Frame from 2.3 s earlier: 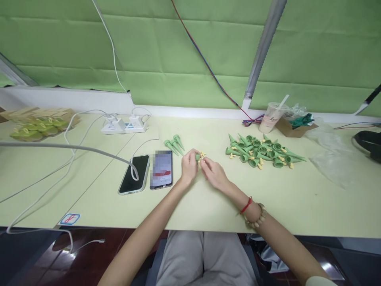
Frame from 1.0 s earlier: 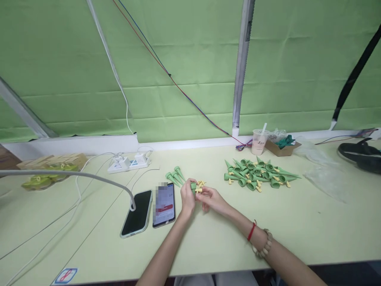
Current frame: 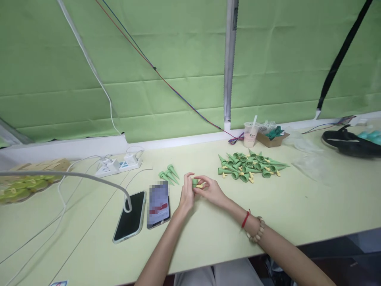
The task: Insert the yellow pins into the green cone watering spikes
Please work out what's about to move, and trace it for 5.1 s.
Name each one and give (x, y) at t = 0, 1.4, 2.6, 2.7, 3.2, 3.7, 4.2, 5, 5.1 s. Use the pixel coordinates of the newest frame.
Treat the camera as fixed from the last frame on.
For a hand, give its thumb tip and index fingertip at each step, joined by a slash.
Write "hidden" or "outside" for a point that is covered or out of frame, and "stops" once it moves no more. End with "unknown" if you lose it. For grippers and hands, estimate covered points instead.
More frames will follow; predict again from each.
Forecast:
green cone watering spike: (195, 184) (224, 163) hidden hidden hidden hidden hidden hidden hidden
small yellow pin: (200, 186) (228, 166) hidden hidden hidden hidden hidden hidden hidden
green cone watering spike: (173, 171) (173, 171) (195, 177) (196, 177) (197, 177) (192, 169) (188, 164) (182, 178) (183, 178)
small yellow pin: hidden hidden hidden hidden hidden hidden (202, 183) (208, 176) (209, 173)
left hand: (190, 178)/(195, 176) (190, 181)/(188, 178) (190, 185)/(192, 180) (191, 186)/(192, 179) (192, 183)/(194, 179) (187, 180)/(188, 175) (187, 175)/(190, 170) (185, 174)/(191, 183) (178, 172)/(190, 184)
right hand: (195, 189)/(194, 179) (228, 165)/(225, 159) (200, 194)/(195, 182) (200, 193)/(196, 183) (203, 185)/(198, 181) (203, 187)/(197, 183) (203, 183)/(201, 182) (208, 172)/(208, 172) (209, 172)/(208, 170)

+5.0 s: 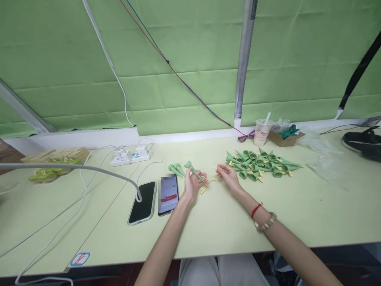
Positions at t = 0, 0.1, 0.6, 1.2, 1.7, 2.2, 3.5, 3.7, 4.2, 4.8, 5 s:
green cone watering spike: (192, 170) (194, 170) (199, 172) (201, 168) (205, 171) (205, 173) (200, 178) (203, 176) (206, 176) (200, 184) (199, 184)
small yellow pin: (217, 171) (217, 168) (214, 168) (221, 167) (212, 169) (212, 171) (205, 177) (207, 180) (209, 182) (205, 180) (205, 182)
left hand: (194, 166)/(199, 176) (187, 165)/(199, 177) (196, 164)/(203, 166) (208, 171)/(206, 167) (215, 177)/(205, 162) (215, 177)/(206, 169) (197, 166)/(204, 172) (201, 167)/(207, 175) (204, 171)/(208, 174) (198, 168)/(206, 176) (198, 170)/(205, 178)
right hand: (217, 166)/(216, 167) (218, 166)/(216, 165) (215, 168)/(213, 167) (221, 163)/(220, 164) (214, 169)/(213, 166) (214, 172)/(213, 169) (208, 180)/(206, 178) (208, 182)/(205, 183) (207, 175)/(212, 188) (207, 181)/(204, 179) (206, 183)/(203, 183)

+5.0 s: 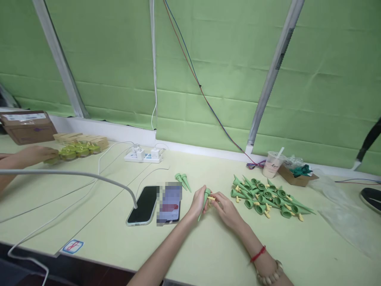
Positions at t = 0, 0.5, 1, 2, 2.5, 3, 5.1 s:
green cone watering spike: (205, 199) (207, 196) (206, 194) (209, 195) (205, 193) (204, 189) (212, 219)
left hand: (207, 185)/(212, 195) (210, 189)/(213, 194) (206, 186)/(211, 190) (212, 190)/(214, 195) (204, 186)/(209, 190) (210, 187)/(212, 185) unknown
right hand: (213, 200)/(208, 199) (214, 193)/(214, 208) (211, 201)/(209, 199) (214, 193)/(215, 209) (211, 200)/(212, 198) (219, 195)/(214, 193) unknown

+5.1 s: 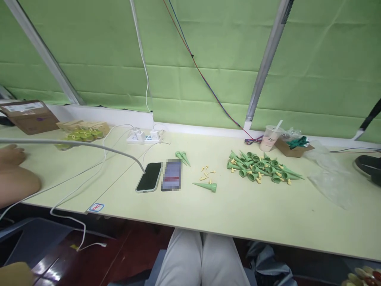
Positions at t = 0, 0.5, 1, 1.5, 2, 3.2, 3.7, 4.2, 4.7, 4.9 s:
green cone watering spike: (207, 187) (207, 187) (207, 187) (217, 164) (220, 172) (222, 169) (220, 170) (224, 167) (223, 173) (226, 170)
small yellow pin: (210, 180) (210, 180) (210, 180) (220, 167) (224, 170) (226, 169) (225, 169) (228, 172) (228, 172) (230, 175)

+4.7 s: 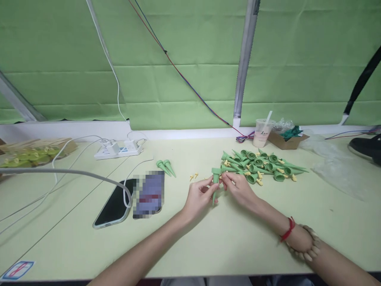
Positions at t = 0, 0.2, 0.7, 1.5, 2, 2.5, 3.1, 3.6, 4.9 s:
green cone watering spike: (215, 180) (218, 176) (214, 179) (214, 174) (218, 174) (218, 175) (218, 177) (214, 172) (222, 171)
small yellow pin: (221, 179) (225, 182) (220, 175) (220, 174) (221, 180) (223, 177) (223, 177) (221, 171) (228, 171)
right hand: (221, 174)/(222, 186) (222, 171)/(226, 186) (221, 177)/(223, 186) (220, 176)/(224, 187) (221, 172)/(223, 185) (221, 173)/(226, 189) (225, 170)/(229, 188) (221, 175)/(221, 177) (226, 171)/(232, 183)

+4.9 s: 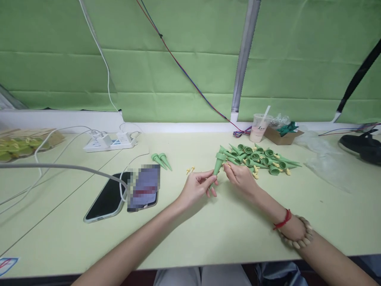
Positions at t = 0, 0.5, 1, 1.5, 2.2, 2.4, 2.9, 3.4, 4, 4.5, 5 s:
green cone watering spike: (218, 164) (213, 172) (211, 170) (212, 175) (211, 176) (212, 177) (214, 172) (212, 175) (177, 155) (194, 164) (200, 164)
small yellow pin: (224, 164) (219, 171) (218, 170) (219, 173) (218, 170) (218, 170) (221, 174) (217, 173) (183, 153) (199, 161) (207, 162)
small yellow pin: hidden hidden hidden hidden hidden hidden hidden hidden (199, 176) (204, 173) (216, 161)
left hand: (220, 176)/(220, 185) (216, 174)/(218, 185) (213, 169)/(217, 179) (219, 181)/(220, 178) (217, 178)/(219, 179) (220, 180)/(218, 184) (216, 180)/(212, 188) (217, 180)/(216, 187) (185, 154)/(185, 158) (199, 162)/(201, 167) (206, 167)/(208, 168)
right hand: (223, 164)/(228, 177) (220, 164)/(229, 184) (218, 173)/(217, 178) (219, 173)/(222, 184) (218, 172)/(219, 175) (219, 172)/(221, 180) (217, 167)/(224, 183) (219, 169)/(223, 183) (208, 177)/(203, 173) (206, 170)/(204, 170) (217, 162)/(213, 160)

